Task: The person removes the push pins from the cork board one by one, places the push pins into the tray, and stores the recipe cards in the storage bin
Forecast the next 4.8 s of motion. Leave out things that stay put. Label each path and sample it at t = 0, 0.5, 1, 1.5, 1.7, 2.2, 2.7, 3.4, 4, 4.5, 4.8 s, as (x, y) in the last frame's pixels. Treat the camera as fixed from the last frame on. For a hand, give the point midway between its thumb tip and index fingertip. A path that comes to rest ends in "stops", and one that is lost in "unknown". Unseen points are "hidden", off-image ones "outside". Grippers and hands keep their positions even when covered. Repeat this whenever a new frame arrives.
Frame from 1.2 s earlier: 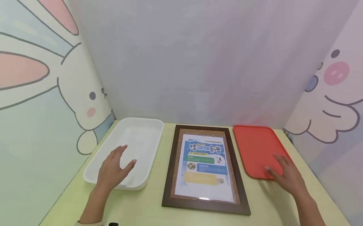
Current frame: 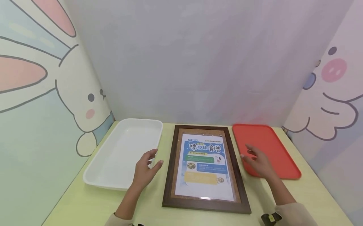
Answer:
left hand: (159, 157) (173, 155) (180, 156) (182, 156) (181, 157) stops
right hand: (246, 152) (237, 145) (231, 139) (225, 138) stops

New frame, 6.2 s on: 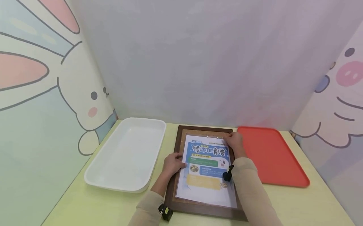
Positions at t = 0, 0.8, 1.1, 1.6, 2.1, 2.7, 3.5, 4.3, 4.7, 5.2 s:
small metal push pin: (224, 138) (233, 140) (241, 143) (254, 146) (260, 149) hidden hidden (258, 150) stops
right hand: (228, 140) (236, 140) (245, 144) (257, 147) (263, 150) (259, 149) (236, 140) (222, 136) (220, 137) (219, 139)

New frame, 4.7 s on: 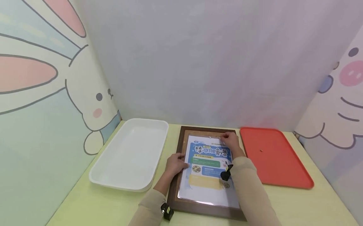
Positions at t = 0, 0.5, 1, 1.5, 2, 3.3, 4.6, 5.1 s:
small metal push pin: (220, 137) (220, 138) (220, 138) (221, 138) (225, 138) (249, 144) hidden hidden
right hand: (222, 138) (221, 140) (222, 140) (223, 139) (227, 139) (252, 144) (250, 147) (233, 143)

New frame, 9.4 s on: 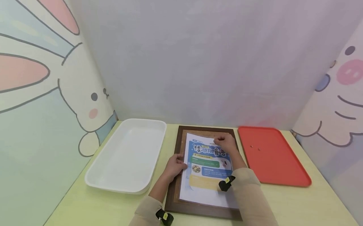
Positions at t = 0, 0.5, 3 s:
laminated recipe card: (209, 169) (210, 167) (114, 144)
small metal push pin: (215, 141) (227, 144) (278, 162)
left hand: (185, 163) (187, 162) (84, 142)
right hand: (216, 142) (228, 146) (281, 163)

